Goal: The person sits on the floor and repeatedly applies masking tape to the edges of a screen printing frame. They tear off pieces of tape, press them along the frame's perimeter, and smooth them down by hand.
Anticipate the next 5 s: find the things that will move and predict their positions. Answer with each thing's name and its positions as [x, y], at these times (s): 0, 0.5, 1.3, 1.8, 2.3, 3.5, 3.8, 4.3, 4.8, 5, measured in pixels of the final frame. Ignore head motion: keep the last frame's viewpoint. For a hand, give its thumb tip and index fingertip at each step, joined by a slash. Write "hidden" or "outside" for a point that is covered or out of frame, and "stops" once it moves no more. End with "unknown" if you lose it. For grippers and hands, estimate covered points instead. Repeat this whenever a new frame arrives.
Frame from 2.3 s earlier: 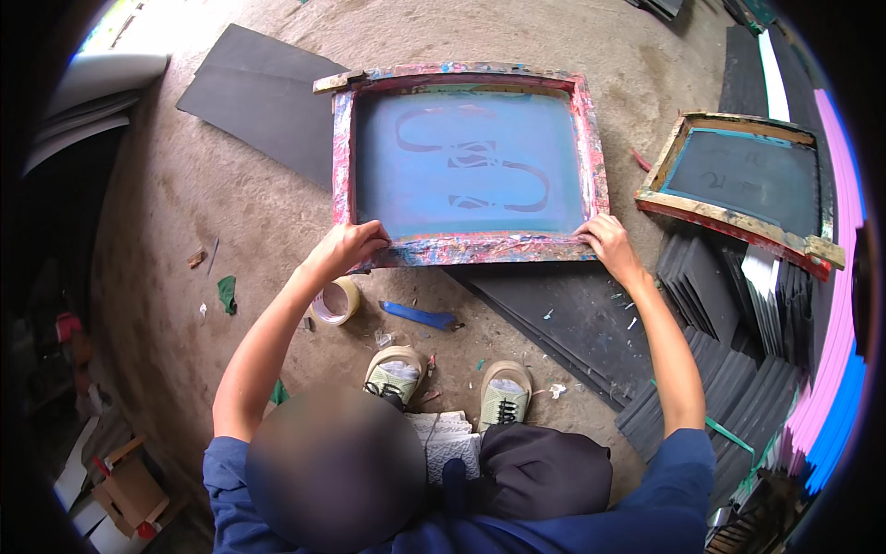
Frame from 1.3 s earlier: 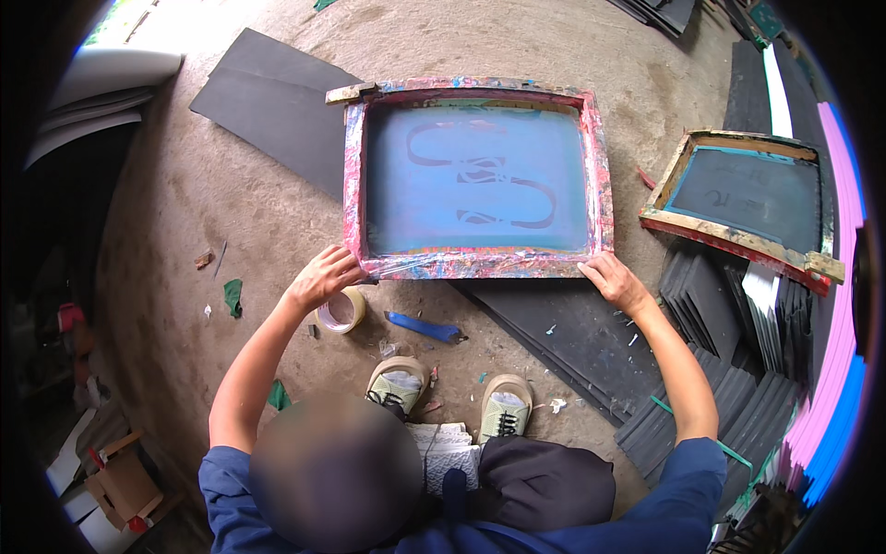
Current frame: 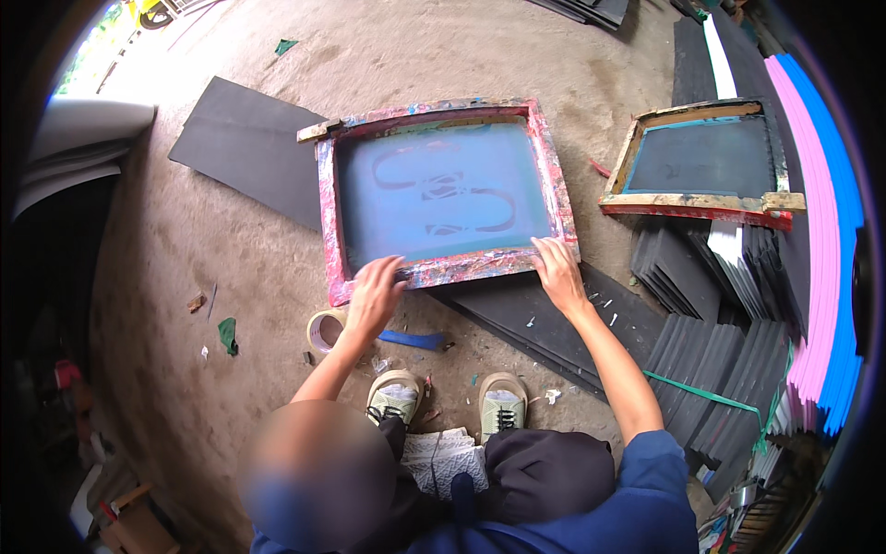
left hand: [405, 285]/[399, 258] [482, 272]/[482, 257] [429, 294]/[442, 262] [379, 327]/[357, 289] [357, 291]/[343, 285] [437, 302]/[434, 268] [453, 295]/[453, 262] [520, 290]/[526, 249] [537, 258]/[536, 240] [544, 260]/[536, 238]
right hand: [532, 261]/[536, 241] [492, 264]/[489, 253] [538, 278]/[531, 253] [480, 297]/[487, 260] [380, 301]/[380, 281] [520, 284]/[511, 256] [517, 283]/[513, 258] [545, 276]/[539, 256] [562, 260]/[576, 243] [556, 257]/[572, 240]

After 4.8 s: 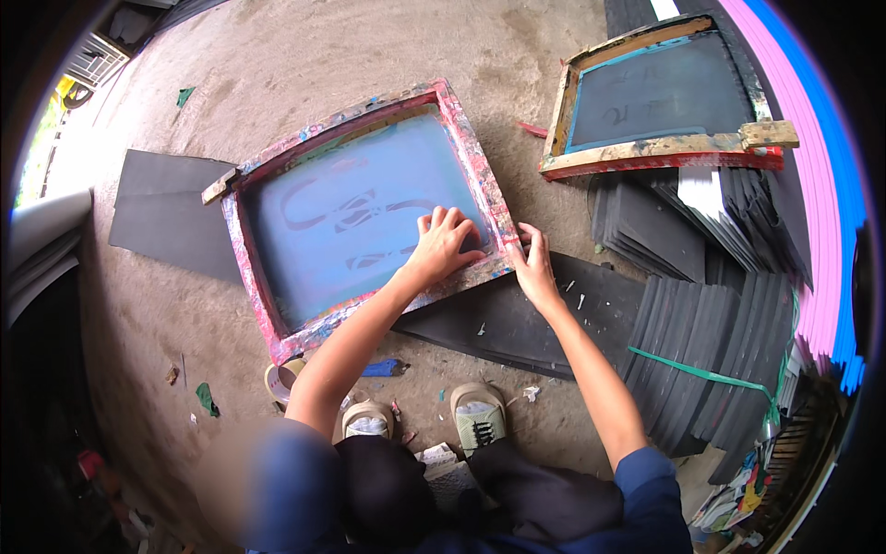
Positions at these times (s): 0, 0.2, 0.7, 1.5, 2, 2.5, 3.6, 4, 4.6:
paint-stained pink screen printing frame with blue mesh: [364, 216] [364, 216] [364, 216] [322, 227] [288, 222] [297, 227] [317, 225] stops
roll of clear yellowish tape: [285, 381] [285, 381] [285, 381] [285, 381] [285, 381] [285, 381] [285, 381] [292, 367] [196, 414]
left hand: [478, 253]/[473, 234] [488, 254]/[473, 232] [496, 275]/[491, 252] [423, 329]/[427, 300] [368, 315]/[356, 296] [313, 306]/[261, 321] [292, 337]/[277, 318] [321, 375]/[303, 368] [201, 423]/[186, 410]
right hand: [509, 248]/[522, 224] [502, 246]/[517, 222] [501, 246]/[516, 221] [437, 299]/[448, 261] [418, 252]/[376, 234] [403, 263]/[391, 258] [355, 346]/[350, 322] [315, 345]/[312, 329] [259, 378]/[174, 367]

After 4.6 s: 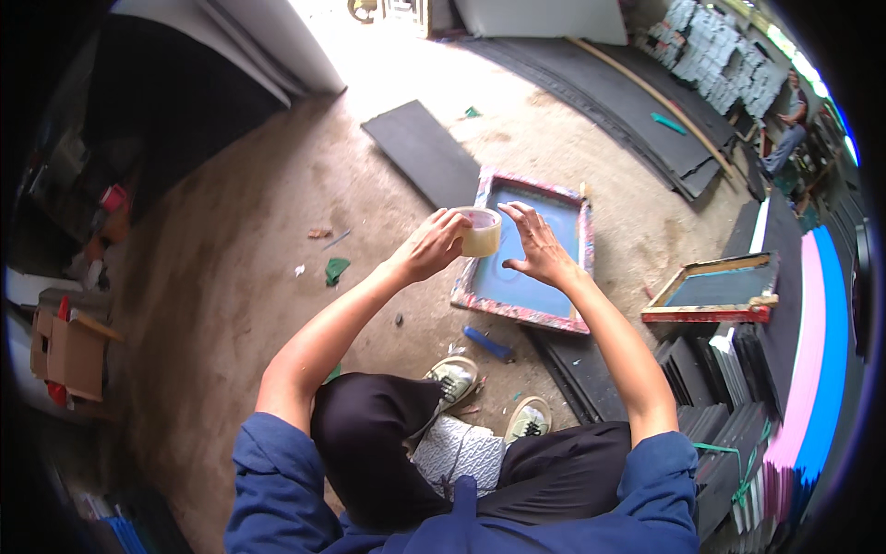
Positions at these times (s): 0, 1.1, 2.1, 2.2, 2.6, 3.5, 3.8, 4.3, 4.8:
roll of clear yellowish tape: [476, 233] [562, 266] [552, 271] [553, 271] [555, 267] [560, 268] [554, 280] [519, 262] [428, 245]
strip of clear tape: hidden hidden hidden hidden hidden hidden [584, 268] [564, 262] [533, 260]
left hand: [459, 241]/[467, 226] [536, 254]/[551, 244] [549, 252]/[551, 251] [547, 250]/[547, 249] [553, 244]/[547, 237] [564, 274]/[548, 257] [554, 287]/[540, 269] [531, 267]/[510, 251] [441, 230]/[416, 232]
right hand: [507, 261]/[504, 207] [579, 286]/[584, 244] [566, 294]/[570, 249] [567, 289]/[573, 246] [564, 258]/[565, 244] [600, 267]/[604, 263] [591, 270]/[598, 267] [580, 253]/[584, 254] [621, 271]/[624, 270]

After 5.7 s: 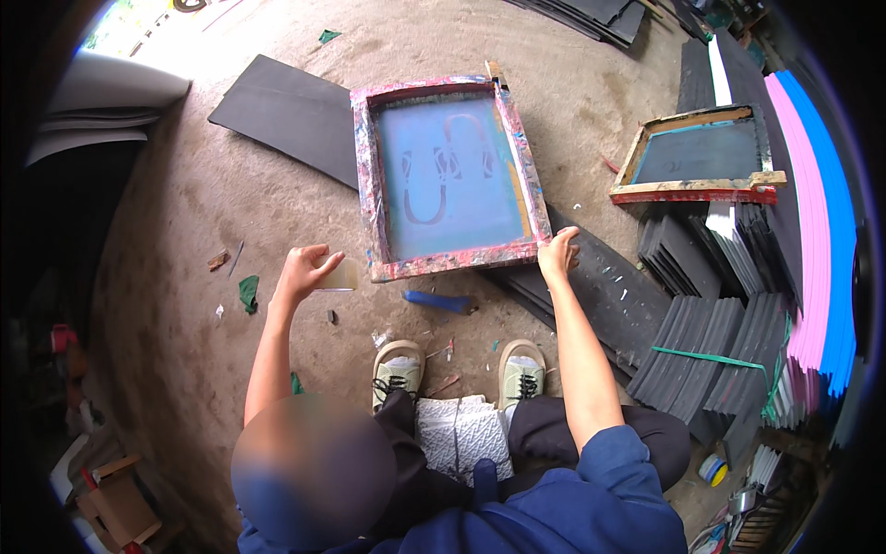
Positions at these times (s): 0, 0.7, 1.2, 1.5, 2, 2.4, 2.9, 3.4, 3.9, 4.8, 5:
roll of clear yellowish tape: [332, 276] [342, 279] [359, 279] [361, 280] [365, 281] [364, 282] [348, 285] [347, 297] [354, 308] stops
blue utility knife: [439, 301] [439, 301] [432, 300] [426, 297] [401, 299] [400, 298] [412, 263] [434, 317] [446, 322] stops
strip of clear tape: [454, 262] [451, 262] [453, 260] [454, 260] [461, 260] [460, 261] [458, 260] [458, 260] [460, 256] [470, 249] [486, 207]
left hand: [341, 255]/[318, 265] [363, 260]/[345, 266] [367, 265]/[350, 274] [379, 263]/[361, 271] [390, 269]/[365, 273] [390, 269]/[365, 272] [372, 265]/[358, 276] [371, 314]/[357, 302] [384, 264]/[391, 249] [381, 259]/[374, 252] [366, 228]/[356, 216]
right hand: [544, 243]/[566, 232] [544, 250]/[558, 256] [436, 305]/[434, 289] [420, 306]/[432, 297] [393, 280]/[406, 283] [394, 279]/[405, 282] [406, 261]/[421, 261] [434, 328]/[438, 311] [537, 235]/[533, 227] [558, 231]/[560, 225] [595, 191]/[597, 182]

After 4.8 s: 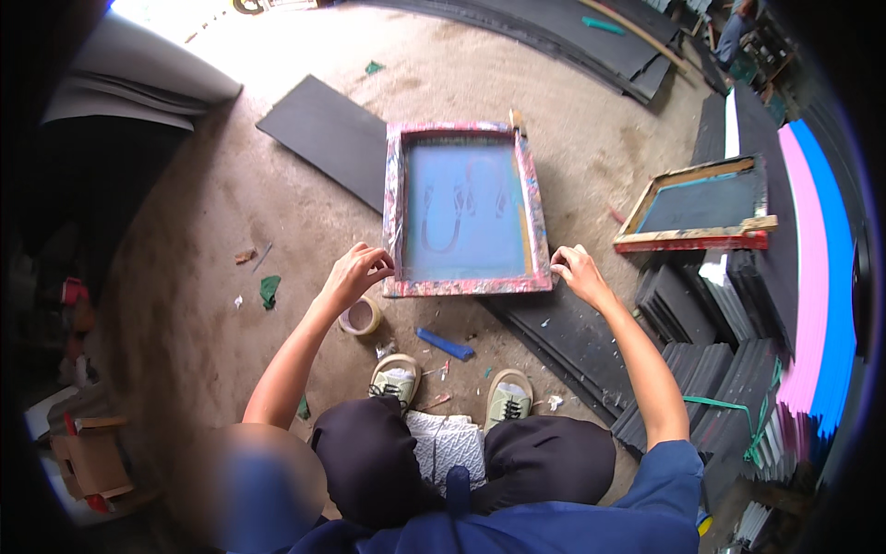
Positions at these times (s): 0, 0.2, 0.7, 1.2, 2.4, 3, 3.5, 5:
strip of clear tape: [471, 274] [483, 235] [495, 224] [467, 281] [467, 283] [468, 283] [473, 282] [460, 283]
left hand: [392, 274]/[387, 267] [383, 242]/[376, 231] [378, 226]/[368, 219] [399, 281]/[391, 276] [397, 283]/[396, 276] [398, 282]/[401, 265] [462, 279]/[487, 274] [527, 285]/[522, 265]
right hand: [554, 268]/[556, 263] [585, 231]/[588, 223] [605, 218]/[608, 212] [541, 276]/[544, 274] [534, 275]/[533, 272] [536, 266]/[531, 254] [544, 256]/[551, 241] [541, 259]/[550, 244]

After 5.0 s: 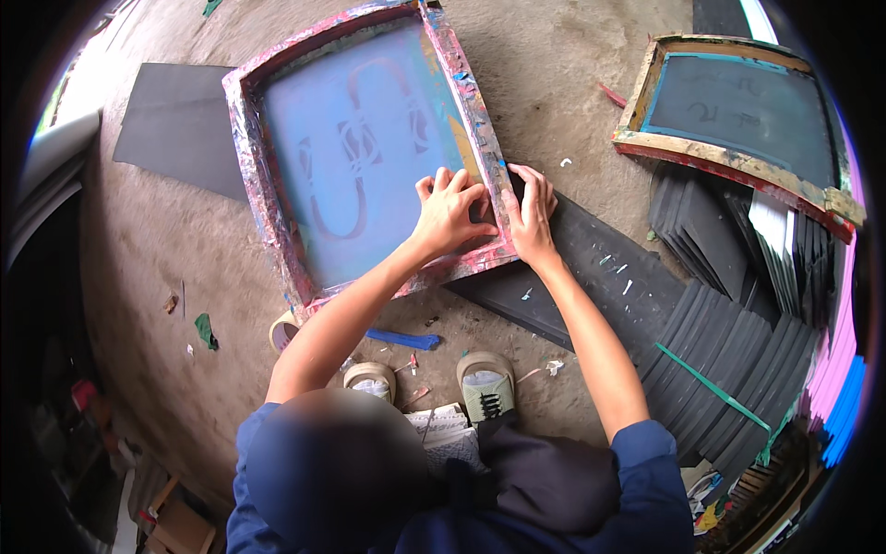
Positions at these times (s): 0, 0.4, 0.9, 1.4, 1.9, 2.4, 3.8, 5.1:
roll of clear yellowish tape: [287, 332] [287, 332] [287, 332] [287, 332] [287, 332] [287, 332] [287, 332] [126, 528]
left hand: [490, 232]/[477, 205] [302, 258]/[288, 241] [294, 274]/[315, 267] [294, 273]/[318, 266] [305, 269]/[321, 260] [343, 318]/[303, 260] [307, 305]/[289, 283] [185, 520]/[160, 531]
right hand: [504, 193]/[514, 165] [491, 233]/[461, 187] [415, 256]/[380, 199] [397, 263]/[363, 205] [333, 280]/[321, 227] [388, 287]/[389, 258] [451, 236]/[421, 202] [185, 516]/[141, 455]

